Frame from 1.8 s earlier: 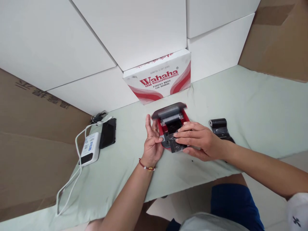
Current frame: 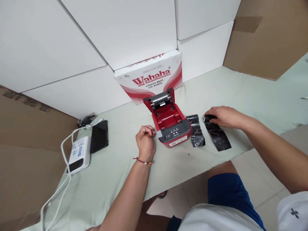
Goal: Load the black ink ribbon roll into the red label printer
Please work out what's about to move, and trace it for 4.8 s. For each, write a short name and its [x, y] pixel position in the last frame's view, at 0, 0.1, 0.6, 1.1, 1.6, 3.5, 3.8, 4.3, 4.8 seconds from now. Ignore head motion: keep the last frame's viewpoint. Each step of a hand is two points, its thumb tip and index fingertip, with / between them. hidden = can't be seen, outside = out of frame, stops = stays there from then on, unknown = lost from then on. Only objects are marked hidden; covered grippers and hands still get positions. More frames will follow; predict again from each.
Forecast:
wider black ink ribbon roll: [215, 128] [217, 131] [175, 128] [174, 130] [175, 127] [175, 127] [175, 127] [174, 128] [207, 112]
left hand: [152, 136]/[152, 135] [152, 136]/[152, 135] [154, 135]/[155, 135] [156, 133]/[155, 135] [145, 125]/[145, 120] [163, 133]/[144, 112] [160, 133]/[148, 114] [160, 133]/[153, 115] [159, 132]/[153, 115]
right hand: [213, 120]/[206, 118] [215, 122]/[208, 119] [173, 115]/[166, 115] [171, 122]/[172, 123] [167, 99]/[161, 95] [182, 117]/[185, 124] [171, 113]/[170, 116] [173, 120]/[170, 120] [204, 102]/[201, 102]

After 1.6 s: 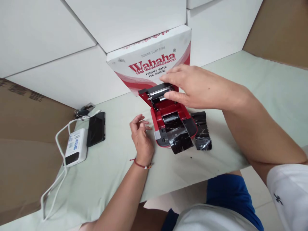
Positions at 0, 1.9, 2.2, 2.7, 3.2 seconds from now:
wider black ink ribbon roll: [175, 128] [175, 128] [175, 128] [176, 129] [217, 110]
left hand: [142, 122]/[142, 116] [161, 136]/[140, 108] [159, 134]/[146, 110] [158, 134]/[152, 111] [158, 133]/[151, 111]
right hand: [168, 92]/[161, 87] [186, 119]/[190, 127] [173, 110]/[171, 113] [175, 118]/[171, 117] [214, 97]/[210, 96]

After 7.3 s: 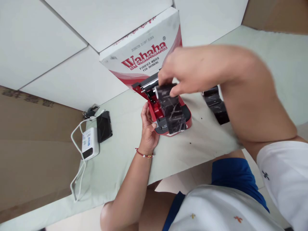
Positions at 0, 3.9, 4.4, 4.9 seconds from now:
narrower black ink ribbon roll: [170, 104] [192, 111] stops
wider black ink ribbon roll: [215, 103] [215, 103] [168, 113] [221, 102]
left hand: [156, 123]/[148, 104] [156, 124]/[142, 102] [156, 124]/[145, 103] [156, 123]/[145, 103]

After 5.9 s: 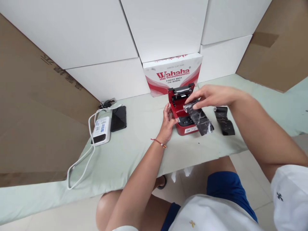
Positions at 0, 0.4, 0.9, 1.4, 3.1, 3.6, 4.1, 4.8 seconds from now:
narrower black ink ribbon roll: [196, 114] [189, 114] [191, 115] [189, 114] stops
left hand: [179, 118]/[169, 103] [178, 118]/[170, 103] [178, 119]/[172, 104] [178, 119]/[172, 104] [171, 114]/[178, 112] [178, 119]/[176, 109] [179, 118]/[167, 101] [178, 117]/[172, 104]
right hand: [192, 109]/[185, 106] [186, 112]/[181, 108] [186, 111]/[180, 110] [187, 113]/[184, 113] [196, 103]/[192, 110] [201, 123]/[193, 121] [199, 123]/[193, 124] [188, 113]/[182, 112]

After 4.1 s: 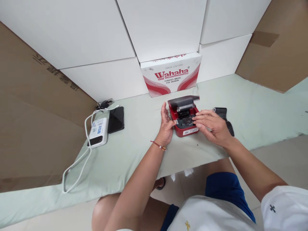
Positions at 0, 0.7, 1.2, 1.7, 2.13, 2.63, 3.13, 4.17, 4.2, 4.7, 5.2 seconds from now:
narrower black ink ribbon roll: [185, 119] [185, 117] [208, 124] [203, 134] stops
wider black ink ribbon roll: [223, 117] [223, 117] [223, 117] [219, 118] [218, 116] [184, 119] [186, 120] [189, 119] stops
left hand: [177, 119]/[165, 103] [177, 119]/[170, 106] stops
right hand: [197, 126]/[192, 126] [187, 114]/[181, 113] [212, 118]/[207, 116] [221, 113]/[218, 105] [225, 111]/[217, 106] [185, 111]/[179, 109] [182, 109]/[177, 111] [197, 107]/[190, 112] [197, 108]/[190, 112] [201, 120]/[192, 123] [189, 109]/[191, 118]

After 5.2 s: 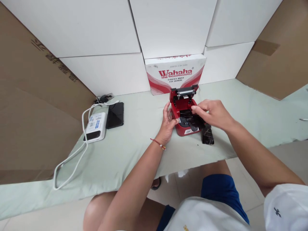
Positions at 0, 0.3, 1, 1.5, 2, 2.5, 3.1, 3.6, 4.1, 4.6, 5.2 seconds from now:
narrower black ink ribbon roll: [207, 134] [207, 134] [207, 134] [207, 134] [211, 132] [190, 116] [182, 119] [185, 120] [189, 121] [190, 117] [187, 119]
wider black ink ribbon roll: [190, 119] [190, 120] [191, 120] [224, 121] [214, 137] stops
left hand: [180, 119]/[170, 102] [180, 119]/[171, 103] [179, 119]/[172, 104] [179, 119]/[173, 105] [179, 118]/[173, 105] [179, 118]/[172, 104] [179, 119]/[171, 103] [191, 134]/[195, 123] [190, 131]/[196, 128] [178, 120]/[177, 106] [180, 120]/[164, 101]
right hand: [192, 109]/[194, 118] [189, 114]/[183, 112] [189, 114]/[185, 110] [228, 114]/[225, 114] [210, 123]/[205, 121] [188, 111]/[183, 108] [185, 113]/[181, 115] [198, 128]/[190, 123] [198, 92]/[191, 92] [204, 110]/[195, 112] [204, 119]/[194, 121]

